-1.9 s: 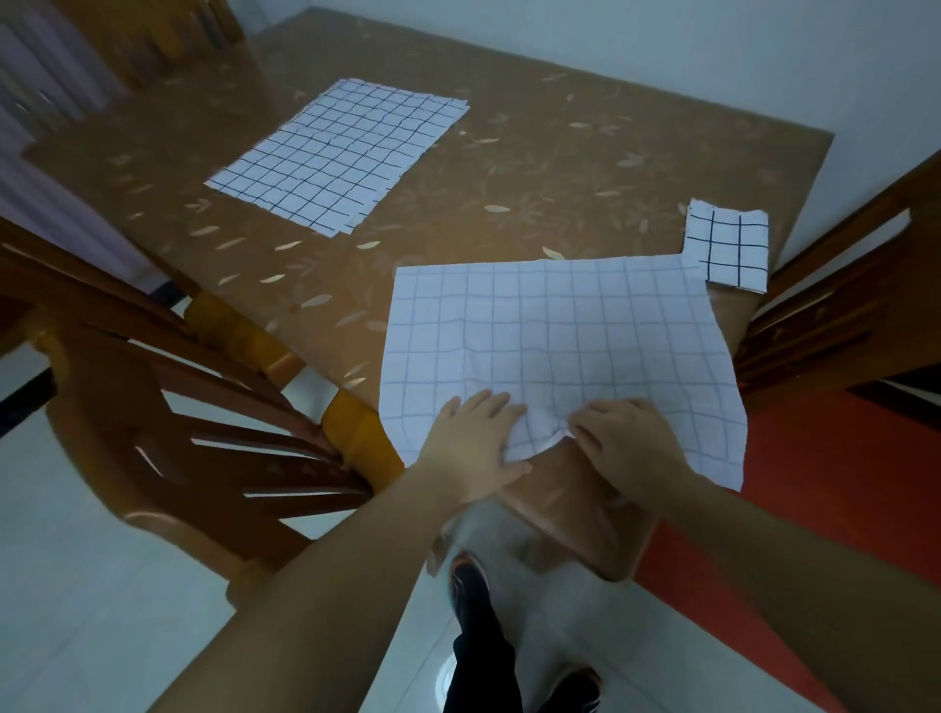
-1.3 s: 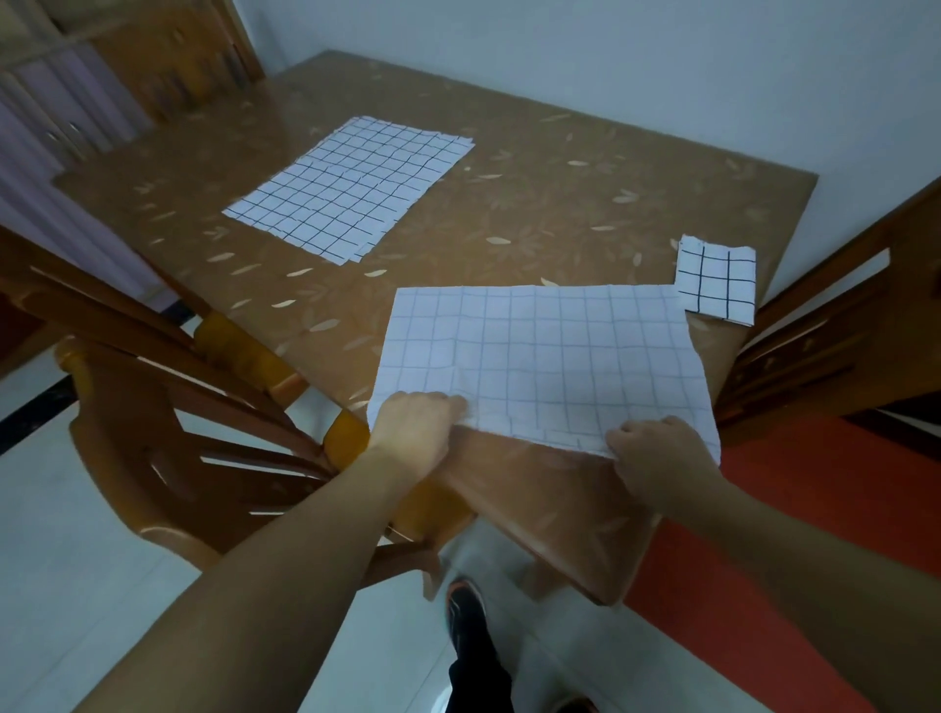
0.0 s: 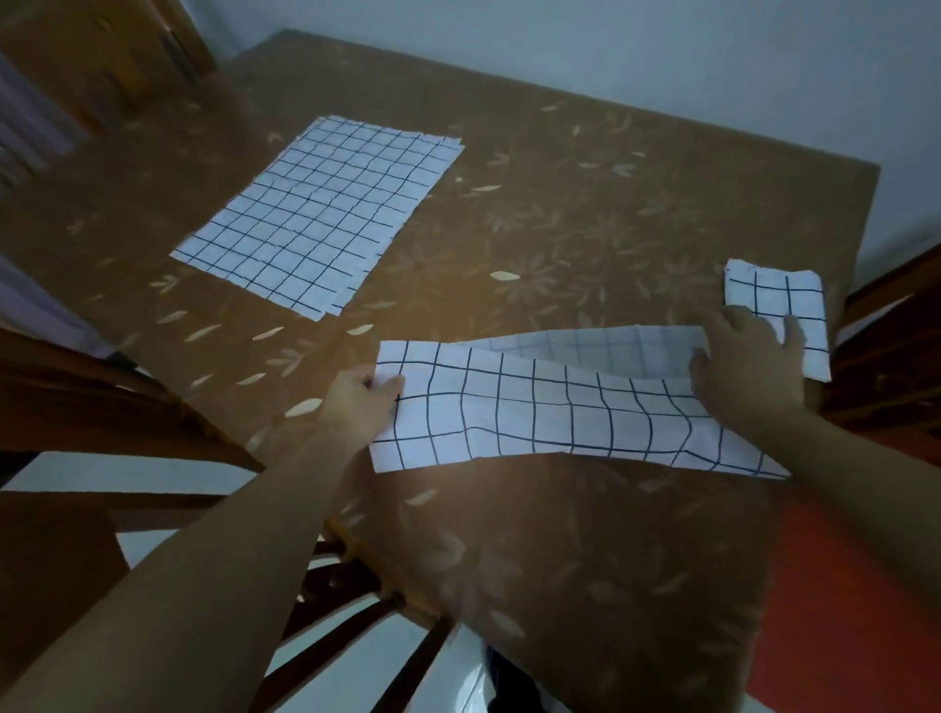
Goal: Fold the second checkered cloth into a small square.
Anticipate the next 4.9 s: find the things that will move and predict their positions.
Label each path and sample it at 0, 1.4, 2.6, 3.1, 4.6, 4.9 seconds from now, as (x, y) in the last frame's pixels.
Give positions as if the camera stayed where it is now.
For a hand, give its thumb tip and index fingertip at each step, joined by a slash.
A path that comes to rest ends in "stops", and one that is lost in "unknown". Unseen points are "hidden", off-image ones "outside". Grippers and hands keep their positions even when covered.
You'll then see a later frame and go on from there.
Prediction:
white checkered cloth: (573, 404) (543, 358) (545, 337) (538, 328) (538, 381) (538, 382)
left hand: (398, 374)/(398, 384) (379, 352)/(376, 307) (485, 387)/(494, 359) (480, 349)/(475, 358) (516, 380)/(502, 339) (456, 365)/(440, 327)
right hand: (700, 355)/(697, 327) (658, 306)/(656, 311) (576, 390)/(581, 388) (603, 372)/(601, 370) (538, 381)/(553, 338) (618, 377)/(639, 340)

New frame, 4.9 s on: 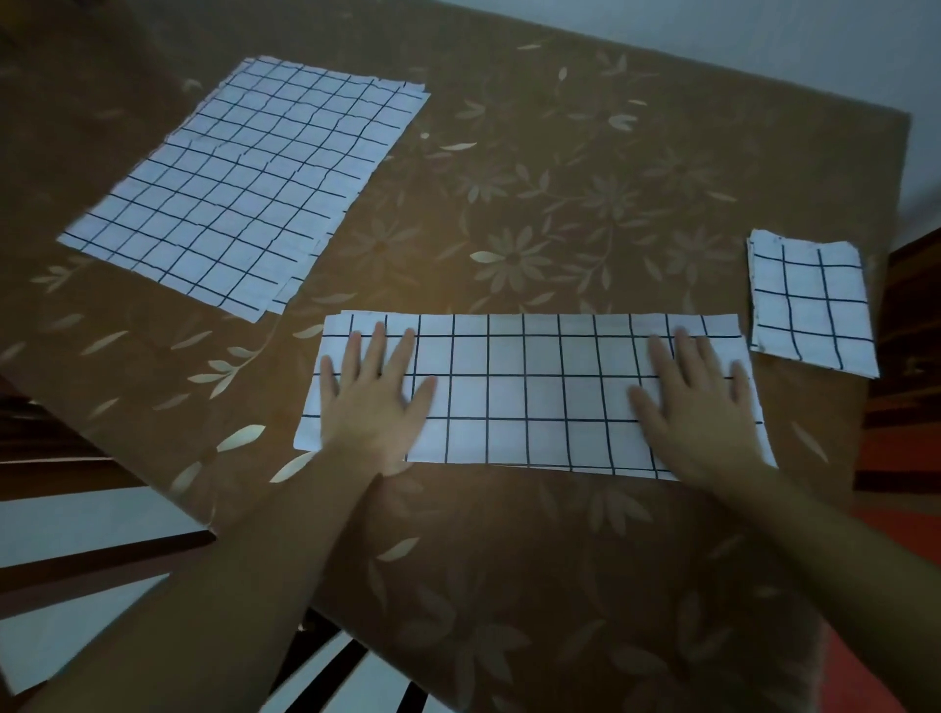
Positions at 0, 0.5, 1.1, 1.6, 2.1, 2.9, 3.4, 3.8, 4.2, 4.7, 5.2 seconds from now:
white checkered cloth: (535, 391) (540, 397) (544, 405) (546, 409) (551, 425) (541, 510) (620, 613) (691, 700) (611, 676) (580, 621) (561, 593)
left hand: (434, 374)/(411, 325) (564, 429)/(561, 370) (568, 446)/(567, 384) (662, 506)/(659, 495) (701, 526)/(699, 510) (703, 639)/(685, 618) (643, 702)/(623, 695) outside outside (490, 634)/(503, 643) (445, 584)/(456, 605)
right hand: (635, 384)/(654, 335) (587, 426)/(602, 368) (640, 471)/(668, 405) (740, 527)/(736, 494) (730, 543)/(724, 528) (737, 651)/(710, 598) outside/(827, 694) outside (682, 653)/(685, 662) (634, 542)/(630, 554) (610, 498)/(606, 507)

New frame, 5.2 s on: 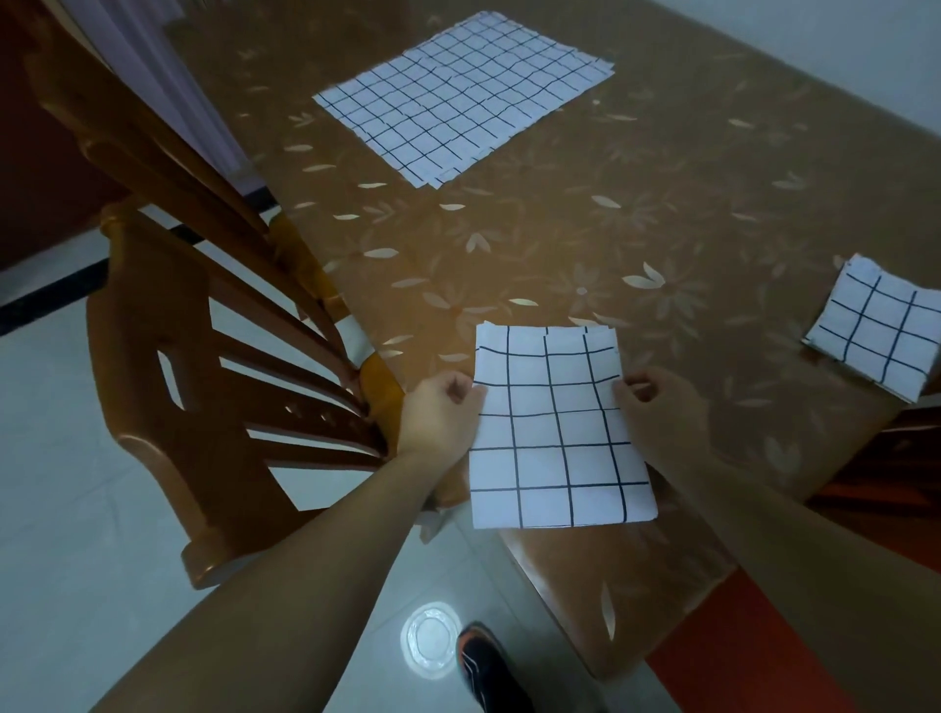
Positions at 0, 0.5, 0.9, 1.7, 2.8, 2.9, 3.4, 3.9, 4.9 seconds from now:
white checkered cloth: (556, 426) (552, 422) (550, 416) (547, 422) (549, 418) (551, 418) (546, 428) (545, 432) (561, 460)
left hand: (479, 381)/(480, 399) (483, 369)/(475, 390) (483, 365)/(465, 387) (537, 395)/(521, 348) (537, 422)/(530, 371) (537, 422)/(532, 369) (481, 549)/(497, 491) (481, 486)/(493, 477) (491, 417)/(484, 426)
right hand: (622, 379)/(617, 387) (614, 369)/(616, 381) (614, 369)/(618, 383) (557, 399)/(572, 364) (569, 458)/(582, 407) (569, 464)/(586, 408) (564, 498)/(577, 446) (610, 517)/(605, 509) (620, 417)/(629, 427)

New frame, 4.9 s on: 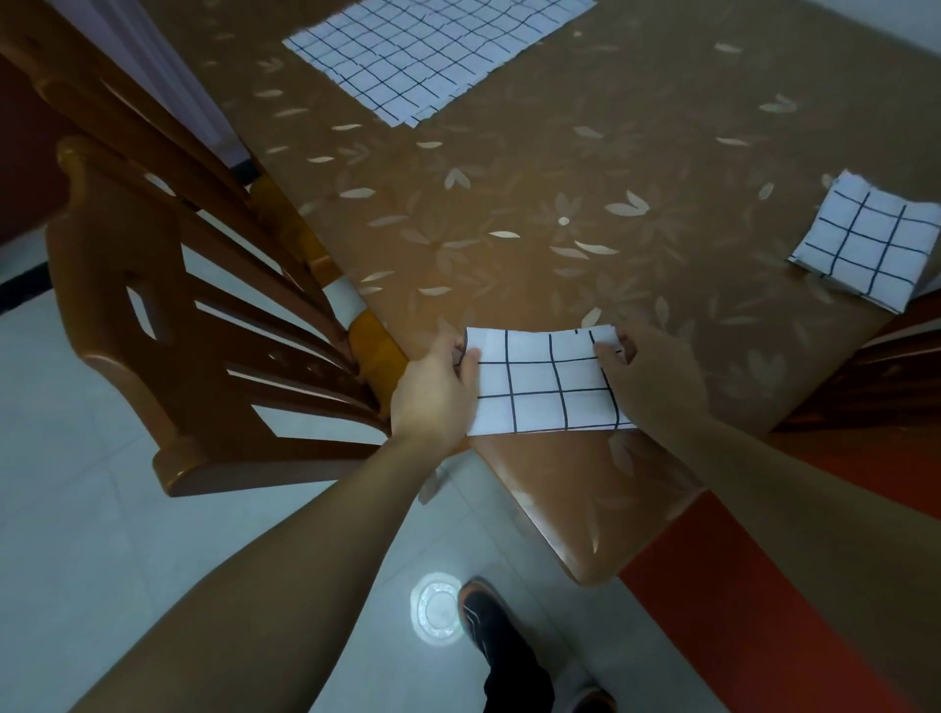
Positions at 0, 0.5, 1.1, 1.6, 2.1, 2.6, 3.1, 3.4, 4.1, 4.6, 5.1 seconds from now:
white checkered cloth: (544, 382) (540, 382) (535, 385) (534, 385) (536, 384) (538, 383) (534, 383) (534, 382) (648, 380) (648, 266) (546, 282)
left hand: (472, 342)/(465, 353) (469, 345)/(451, 336) (469, 352)/(457, 331) (553, 400)/(546, 345) (522, 397)/(503, 340) (513, 397)/(493, 338) (460, 465)/(479, 426) (464, 452)/(478, 433) (624, 210)/(611, 259) (497, 181)/(515, 253) (454, 308)/(462, 280)
right hand: (604, 338)/(612, 347) (584, 328)/(599, 293) (583, 343)/(593, 320) (578, 350)/(582, 326) (571, 394)/(585, 342) (595, 412)/(601, 360) (595, 414)/(597, 356) (591, 408)/(599, 352) (663, 278)/(649, 302) (844, 335)/(805, 307) (553, 317)/(559, 294)

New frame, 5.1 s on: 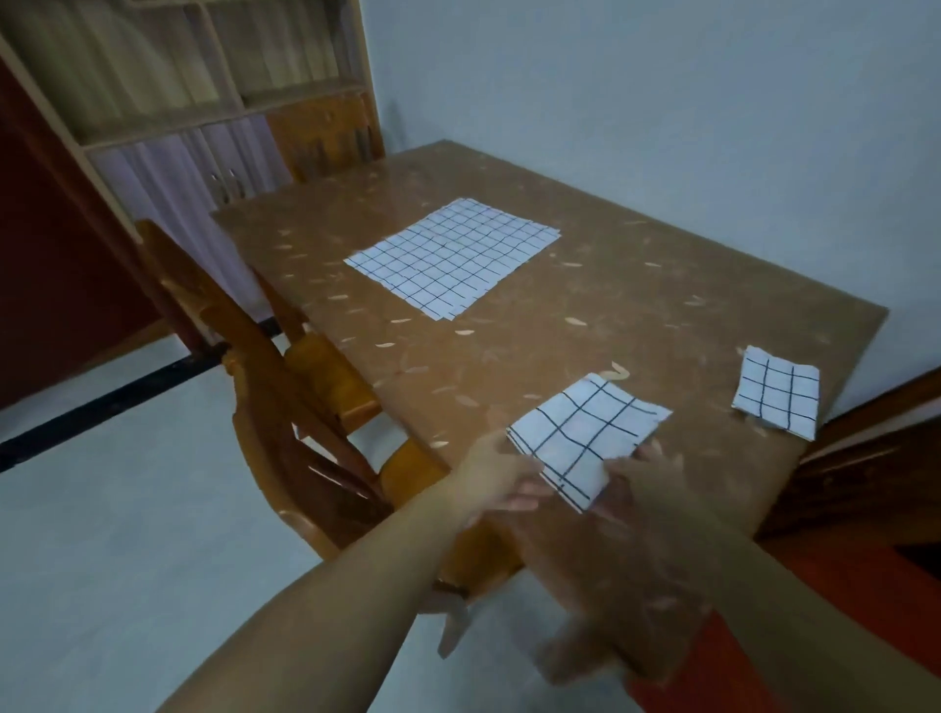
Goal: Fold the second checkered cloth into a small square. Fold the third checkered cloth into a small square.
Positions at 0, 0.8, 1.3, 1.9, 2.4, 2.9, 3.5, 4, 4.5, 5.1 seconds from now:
white checkered cloth: (585, 437) (496, 435) (497, 431) stops
white checkered cloth: (453, 256) (453, 256) (453, 256) (453, 256) (453, 256) (452, 258) (465, 273) (457, 279) (434, 284) (419, 305)
right hand: (604, 463)/(604, 448) (528, 444)/(524, 433) unknown

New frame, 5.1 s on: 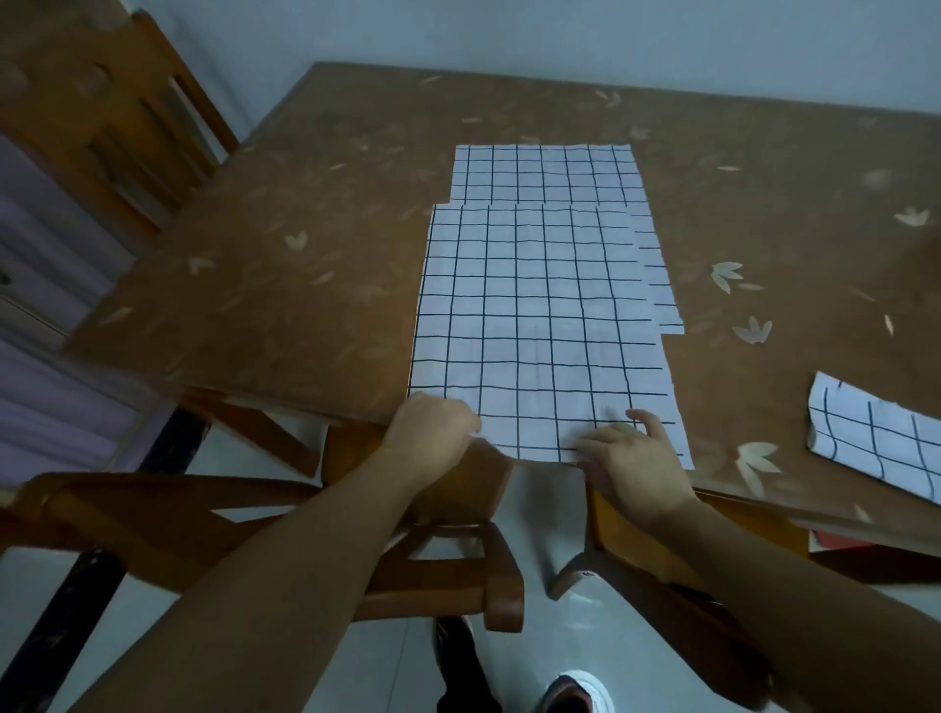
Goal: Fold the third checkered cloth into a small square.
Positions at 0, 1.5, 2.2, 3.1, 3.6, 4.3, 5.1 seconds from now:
white checkered cloth: (540, 326) (584, 288) (593, 233) (585, 289) (582, 217) (572, 330) (576, 291)
left hand: (467, 424)/(474, 433) (504, 236)/(506, 184) (546, 155)/(577, 67) (666, 70)/(629, 85) (550, 30)/(546, 76) (517, 228)/(476, 260) (470, 194)/(474, 206)
right hand: (594, 474)/(585, 472) (659, 188)/(646, 207) outside/(722, 13) (691, 85)/(629, 97) (640, 74)/(646, 78) (691, 223)/(653, 223) (663, 225)/(648, 234)

